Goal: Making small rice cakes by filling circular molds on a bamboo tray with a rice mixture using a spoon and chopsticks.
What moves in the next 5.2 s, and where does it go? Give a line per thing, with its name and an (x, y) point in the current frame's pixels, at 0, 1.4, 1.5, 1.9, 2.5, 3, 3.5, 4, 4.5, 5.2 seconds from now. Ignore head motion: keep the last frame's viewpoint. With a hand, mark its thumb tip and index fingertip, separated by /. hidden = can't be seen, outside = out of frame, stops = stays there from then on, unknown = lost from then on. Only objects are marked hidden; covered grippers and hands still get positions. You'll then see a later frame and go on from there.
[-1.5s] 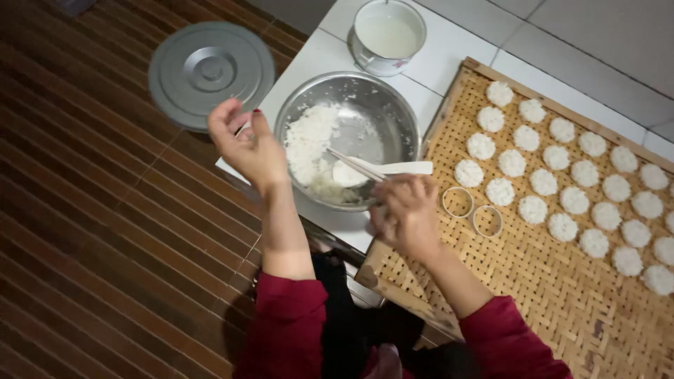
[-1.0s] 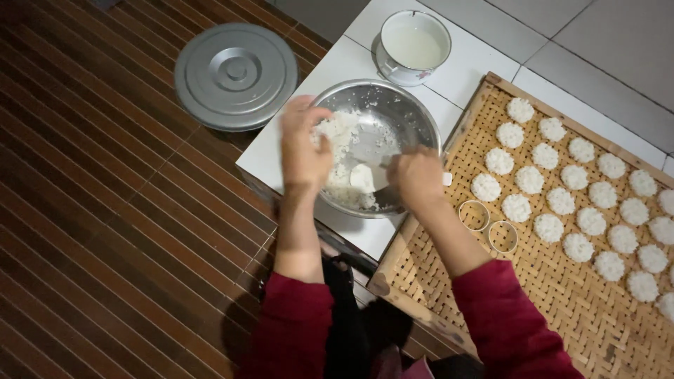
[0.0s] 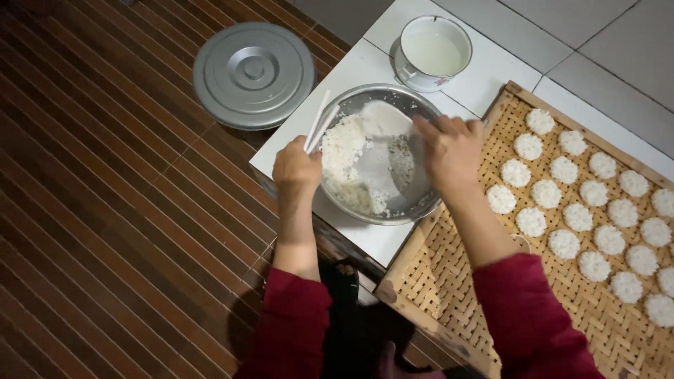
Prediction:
white plastic rice spoon: (400, 123) (389, 195) (394, 195) (392, 198) (483, 213) (542, 253) (530, 252) (523, 254) (476, 194) (377, 191)
white chopstick: (321, 131) (318, 125) (318, 127) (316, 127) (342, 99) (408, 134) (414, 140) (396, 135) (310, 105) (302, 143)
white chopstick: (315, 124) (313, 118) (313, 121) (312, 121) (338, 100) (397, 133) (405, 140) (386, 133) (303, 101) (297, 143)
left hand: (319, 157)/(313, 149) (312, 160)/(307, 145) (312, 160)/(307, 145) (311, 160)/(305, 144) (349, 118)/(349, 115) (430, 144)/(447, 149) (436, 143)/(450, 149) (418, 137)/(432, 142) (333, 121)/(348, 144) (320, 129)/(321, 124)
right hand: (426, 130)/(412, 123) (409, 209)/(399, 196) (418, 208)/(409, 195) (410, 208)/(402, 199) (491, 240)/(490, 222) (548, 273)/(547, 262) (537, 279)/(531, 267) (543, 282)/(528, 270) (483, 212)/(480, 207) (396, 204)/(389, 197)

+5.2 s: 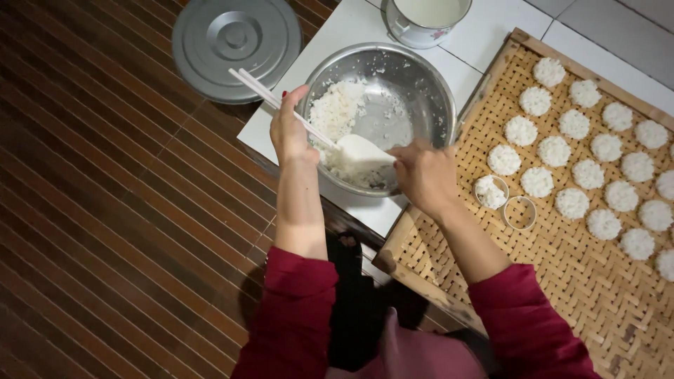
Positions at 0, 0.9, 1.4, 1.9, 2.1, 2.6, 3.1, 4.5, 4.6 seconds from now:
white plastic rice spoon: (375, 155) (378, 151) (365, 160) (367, 167) (361, 163) (461, 185) (569, 243) (478, 170) (426, 161)
white chopstick: (289, 109) (286, 113) (284, 115) (286, 120) (283, 120) (277, 110) (346, 100) (322, 105) (314, 110)
white chopstick: (283, 109) (280, 114) (277, 117) (280, 123) (277, 122) (269, 115) (336, 102) (315, 102) (308, 111)
left hand: (306, 92)/(307, 86) (286, 96)/(300, 83) (282, 93)/(299, 79) (283, 104)/(296, 89) (280, 104)/(294, 89) (295, 85)/(311, 68) (361, 88)/(380, 87) (331, 95)/(352, 90) (316, 98)/(330, 92)
right hand: (398, 165)/(391, 159) (399, 163)/(391, 158) (391, 175)/(384, 166) (391, 184)/(385, 175) (386, 177)/(379, 168) (484, 214)/(483, 200) (583, 274)/(583, 263) (503, 203)/(499, 186) (455, 177)/(447, 171)

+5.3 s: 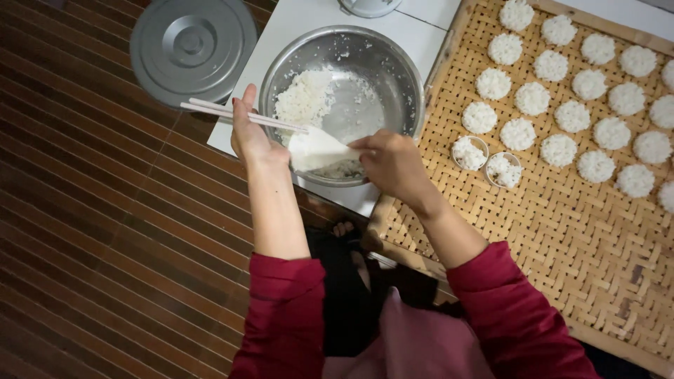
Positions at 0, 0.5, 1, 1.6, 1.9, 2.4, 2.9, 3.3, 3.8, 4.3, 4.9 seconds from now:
white plastic rice spoon: (332, 151) (425, 151) (536, 198) (545, 192) (465, 147) (351, 169) stops
white chopstick: (247, 116) (219, 124) (241, 109) (326, 85) (366, 76) (401, 160) (464, 194) (431, 184) (431, 178) (431, 168) (427, 186)
white chopstick: (242, 118) (212, 128) (233, 114) (317, 82) (360, 77) (394, 162) (504, 241) (546, 222) (534, 209) (511, 197) (506, 197)
left hand: (230, 95)/(247, 77) (208, 98)/(225, 82) (252, 105)/(264, 73) (346, 82)/(363, 70) (382, 88)/(402, 51) (417, 132)/(438, 140) (457, 218)/(459, 218) (453, 194)/(458, 176) (447, 176)/(457, 164) (436, 176)/(444, 161) (435, 179)/(445, 178)
right hand: (359, 158)/(347, 149) (446, 176)/(442, 158) (560, 222)/(556, 212) (570, 222)/(562, 211) (494, 199)/(490, 166) (423, 177)/(408, 150) (569, 224)/(536, 223) (581, 224)/(567, 227) (570, 211)/(549, 210) (535, 199)/(514, 196) (532, 201)/(514, 199)

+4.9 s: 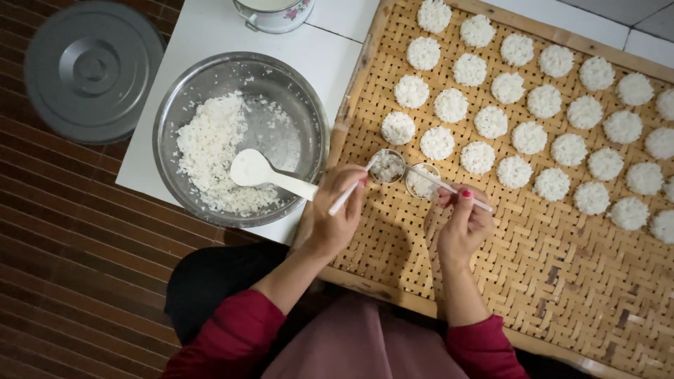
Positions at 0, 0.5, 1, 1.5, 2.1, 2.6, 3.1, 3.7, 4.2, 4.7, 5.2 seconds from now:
white chopstick: (445, 186) (447, 180) (445, 181) (445, 191) (451, 195) (443, 193) (453, 198) (443, 188) (430, 183) (440, 181) (448, 182)
right hand: (471, 190)/(454, 188) (472, 184)/(456, 181) (472, 185)/(455, 183) (471, 192)/(456, 194) (482, 202)/(467, 199) (474, 197)/(458, 197) (484, 203)/(467, 201) (472, 193)/(458, 190) (455, 187)/(441, 183) (469, 187)/(453, 183) (477, 189)/(460, 188)

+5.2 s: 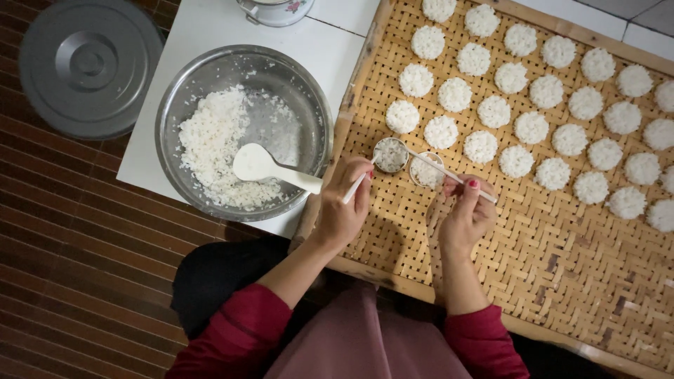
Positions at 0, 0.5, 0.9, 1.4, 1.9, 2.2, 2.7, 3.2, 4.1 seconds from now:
white chopstick: (359, 180) (367, 179) (366, 179) (364, 176) (366, 176) (364, 179) (388, 197) (386, 192) (398, 199)
white chopstick: (449, 174) (453, 178) (459, 190) (438, 183) (449, 189) (455, 181) (465, 183) (490, 199) (504, 209)
left hand: (366, 173)/(373, 173) (375, 174)/(380, 173) (373, 173)/(378, 171) (373, 171)/(379, 169) (373, 171)/(380, 168) (372, 172)/(378, 169) (393, 191)/(399, 191) (391, 186)/(396, 189) (404, 195)/(411, 197)
right hand: (478, 181)/(461, 180) (484, 184)/(468, 180) (491, 196)/(473, 193) (466, 187)/(451, 185) (478, 191)/(463, 192) (482, 186)/(466, 184) (499, 192)/(480, 188) (526, 209)/(512, 206) (544, 220)/(529, 219)

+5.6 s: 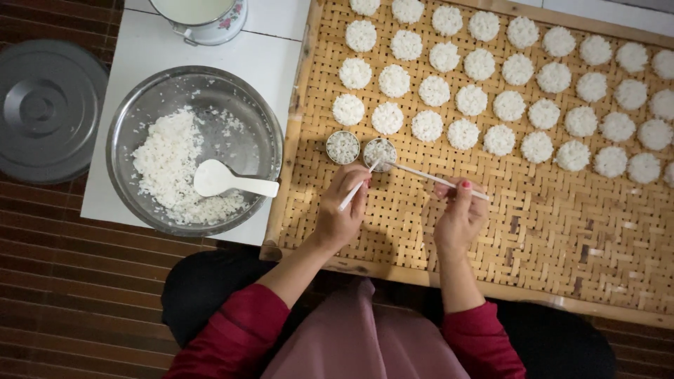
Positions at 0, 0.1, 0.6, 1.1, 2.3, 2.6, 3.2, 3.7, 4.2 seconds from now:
white chopstick: (358, 185) (353, 186) (341, 180) stops
white chopstick: (438, 180) (443, 182) (424, 180) (421, 174) (434, 165) (425, 167) (428, 164) (438, 169) (445, 175)
left hand: (363, 179)/(372, 179) (359, 178)/(367, 177) (349, 173)/(355, 174) stops
right hand: (470, 181)/(454, 183) (479, 187)/(466, 188) (455, 181)/(439, 183) (450, 174)/(435, 175) (464, 169)/(450, 169) (455, 168)/(441, 168) (460, 167)/(447, 171) (474, 173)/(464, 175) (479, 178)/(465, 179)

